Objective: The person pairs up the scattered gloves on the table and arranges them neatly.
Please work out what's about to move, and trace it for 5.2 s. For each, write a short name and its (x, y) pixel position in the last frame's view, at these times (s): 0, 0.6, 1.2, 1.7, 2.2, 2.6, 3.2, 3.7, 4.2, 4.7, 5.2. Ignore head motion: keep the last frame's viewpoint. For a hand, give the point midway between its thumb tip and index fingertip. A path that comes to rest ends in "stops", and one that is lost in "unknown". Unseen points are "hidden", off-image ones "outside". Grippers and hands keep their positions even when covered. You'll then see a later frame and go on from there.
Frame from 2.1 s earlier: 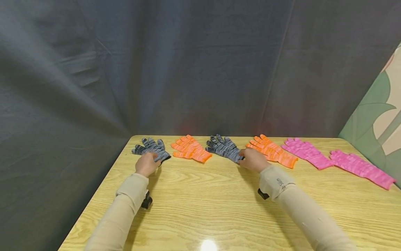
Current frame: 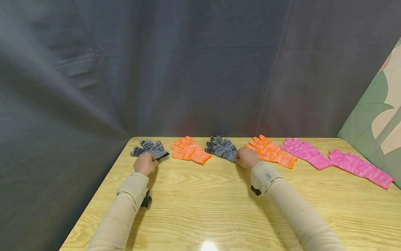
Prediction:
gray and black knit glove: (152, 150) (155, 147) (172, 156) (186, 179) (186, 191) (186, 195) stops
gray and black knit glove: (224, 149) (227, 147) (237, 152) (239, 159) (238, 163) (237, 165) (236, 166) (235, 166) (232, 167) (227, 166) (219, 167)
left hand: (159, 165) (155, 154) (166, 159) (178, 185) (182, 206) (182, 215) (180, 218) stops
right hand: (242, 161) (243, 152) (249, 147) (249, 153) (249, 158) (248, 159) (247, 160) (245, 162) (243, 162) (237, 161) (228, 161)

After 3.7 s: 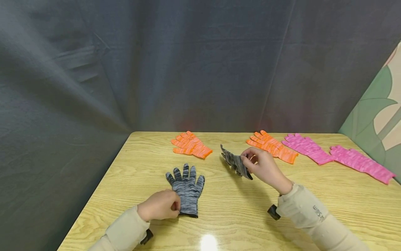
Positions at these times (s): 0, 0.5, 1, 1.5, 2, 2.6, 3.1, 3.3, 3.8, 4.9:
gray and black knit glove: (236, 162) (233, 163) (227, 162) (220, 163) (207, 167) (200, 167) (197, 169) (194, 171) (187, 178) (187, 177)
right hand: (246, 158) (244, 158) (238, 157) (229, 157) (216, 162) (208, 162) (205, 164) (202, 166) (192, 178) (181, 195)

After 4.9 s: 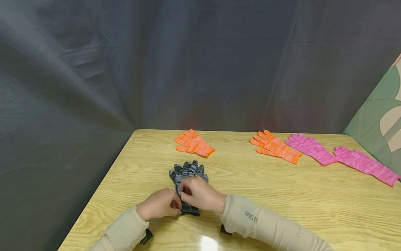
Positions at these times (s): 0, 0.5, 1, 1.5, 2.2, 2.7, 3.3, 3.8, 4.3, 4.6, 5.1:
gray and black knit glove: (190, 176) (190, 178) (190, 181) (190, 183) (190, 187) (190, 187) (190, 186) stops
left hand: (184, 213) (184, 214) (179, 194) (182, 188) (183, 188) (183, 187) (182, 190) (180, 189) (191, 198) (195, 206) (195, 207)
right hand: (184, 193) (182, 198) (181, 203) (184, 213) (210, 178) (211, 177) (207, 174) (208, 176) (206, 170) (204, 168) (202, 168)

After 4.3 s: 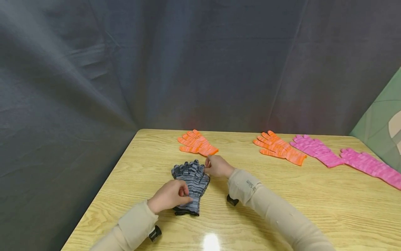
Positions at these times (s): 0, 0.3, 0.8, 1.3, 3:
left hand: (194, 198) (197, 207) stops
right hand: (210, 170) (207, 168) (206, 168) (200, 164) (184, 164)

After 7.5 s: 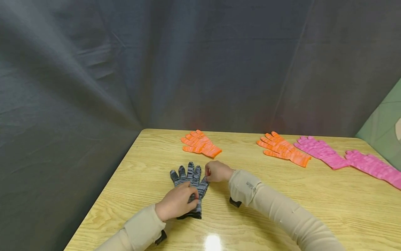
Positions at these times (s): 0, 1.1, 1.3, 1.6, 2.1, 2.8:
right hand: (211, 179) (211, 179) (211, 179) (212, 169) (219, 151) (220, 147)

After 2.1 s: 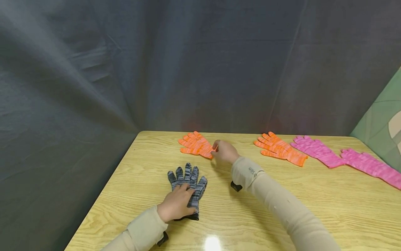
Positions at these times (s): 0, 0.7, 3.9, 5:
orange knit glove: (199, 145) (199, 145) hidden (212, 143)

